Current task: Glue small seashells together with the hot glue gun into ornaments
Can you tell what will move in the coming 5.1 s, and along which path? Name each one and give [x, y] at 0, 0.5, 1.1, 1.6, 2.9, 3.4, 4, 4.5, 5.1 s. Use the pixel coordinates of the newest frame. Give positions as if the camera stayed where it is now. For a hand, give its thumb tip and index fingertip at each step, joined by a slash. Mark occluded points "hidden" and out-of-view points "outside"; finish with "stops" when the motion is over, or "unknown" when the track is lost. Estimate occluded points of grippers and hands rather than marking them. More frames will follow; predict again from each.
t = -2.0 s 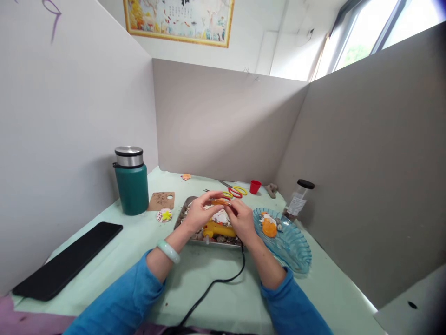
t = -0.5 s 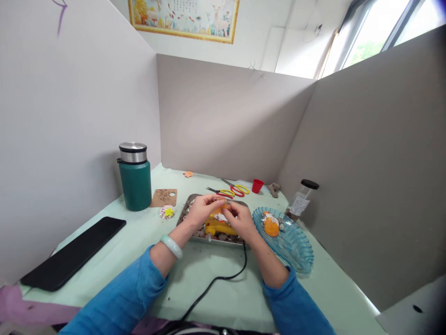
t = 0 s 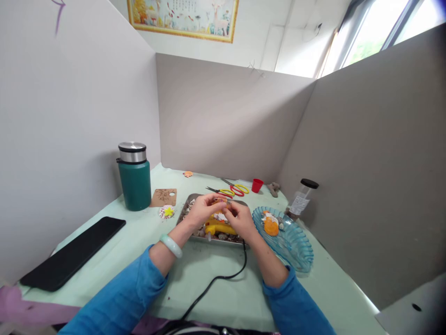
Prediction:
orange scallop shell: [220, 203] [220, 203] [220, 203] [220, 204] [220, 205] [221, 206] [220, 204] [221, 200] [211, 198]
left hand: [227, 204]/[226, 200] [226, 202]/[226, 202] [226, 202]/[226, 201] [225, 201]/[225, 200] [226, 203]/[224, 197] [227, 202]/[225, 202] [226, 201]/[226, 200] [225, 203]/[228, 200] [218, 193]/[216, 193]
right hand: [224, 209]/[229, 217] [225, 209]/[231, 217] [225, 209]/[231, 217] [223, 208]/[228, 216] [229, 203]/[230, 215] [230, 203]/[232, 215] [231, 204]/[229, 212] [232, 204]/[226, 206] [227, 206]/[223, 215]

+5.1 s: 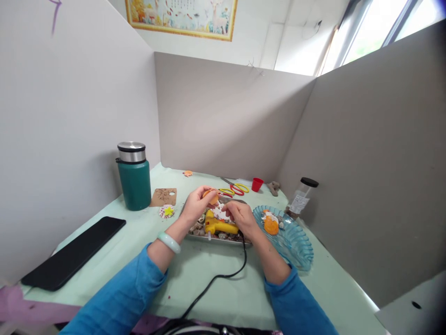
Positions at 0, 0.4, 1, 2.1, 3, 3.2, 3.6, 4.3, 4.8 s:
yellow hot glue gun: [218, 225] [217, 223] [240, 196] [230, 204] stops
orange scallop shell: [211, 197] [203, 193] stops
left hand: [218, 192]/[216, 192] [209, 187]/[208, 189] [210, 190]/[207, 191] [212, 197]/[210, 196] [212, 196]/[210, 196] [212, 196]/[209, 195] [212, 197]/[210, 196] [207, 193]/[207, 191] [208, 193]/[207, 193]
right hand: [226, 206]/[223, 214] [218, 230]/[218, 222] [233, 204]/[232, 206] [227, 212]/[224, 211] stops

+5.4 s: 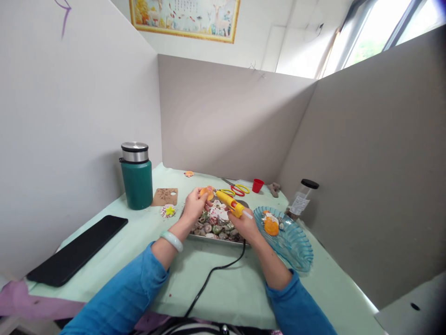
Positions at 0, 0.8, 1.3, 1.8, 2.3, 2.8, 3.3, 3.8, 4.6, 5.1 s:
yellow hot glue gun: [231, 204] [231, 204] [231, 205] [232, 204] [232, 204] [232, 204] [232, 204] [231, 204] [231, 204] [224, 214]
right hand: [230, 213]/[226, 210] [225, 210]/[226, 209] [225, 210]/[228, 212] [226, 209]/[228, 210] [225, 209]/[228, 209] [226, 209]/[228, 210] [225, 209]/[227, 208] [225, 210]/[227, 209] [225, 210]/[227, 210] [217, 222]/[223, 213]

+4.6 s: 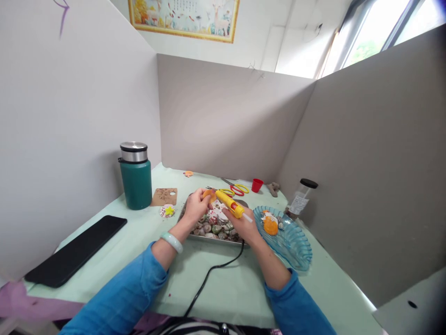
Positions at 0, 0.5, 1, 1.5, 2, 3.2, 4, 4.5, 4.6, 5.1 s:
yellow hot glue gun: [231, 204] [223, 213] [223, 224] stops
orange scallop shell: [208, 195] [203, 191] [214, 196] [220, 203] [220, 206] [221, 211] stops
left hand: [211, 196]/[210, 196] [205, 191]/[203, 191] [217, 197]/[216, 198] [224, 205]/[225, 201] [221, 198]/[220, 199] [221, 202]/[220, 202] [223, 206]/[222, 205] [223, 205]/[224, 204] stops
right hand: [224, 209]/[226, 209] [217, 221]/[223, 213] [231, 204]/[231, 204] stops

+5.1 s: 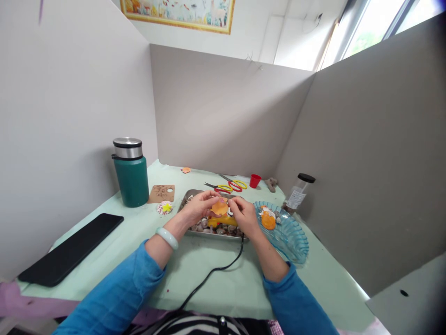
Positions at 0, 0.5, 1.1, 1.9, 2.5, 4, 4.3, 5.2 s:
yellow hot glue gun: [220, 221] [220, 221] [220, 221] [220, 221] [220, 221] [228, 196] stops
orange scallop shell: [220, 207] [220, 206] [219, 207] [219, 204] [218, 203] [205, 192] stops
left hand: [222, 198]/[221, 199] [223, 201]/[221, 197] [225, 200]/[225, 199] [224, 200]/[223, 199] [222, 197]/[220, 197] [209, 190]/[207, 193] [209, 189]/[209, 190] [210, 191]/[211, 192]
right hand: [230, 201]/[229, 209] [229, 202]/[229, 210] [229, 201]/[229, 211] [228, 203]/[228, 212] [225, 204]/[227, 213] [222, 206]/[221, 205] [221, 206]/[225, 216] [220, 207]/[223, 217]

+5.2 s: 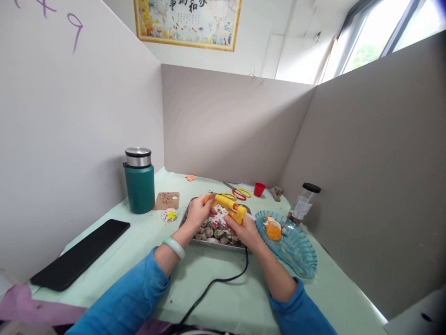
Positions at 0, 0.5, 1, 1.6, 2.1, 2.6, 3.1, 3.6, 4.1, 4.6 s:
left hand: [214, 199]/[215, 200] [213, 200]/[215, 202] [214, 198]/[216, 202] [214, 198]/[215, 203] [212, 197]/[212, 200] [209, 196]/[211, 195] stops

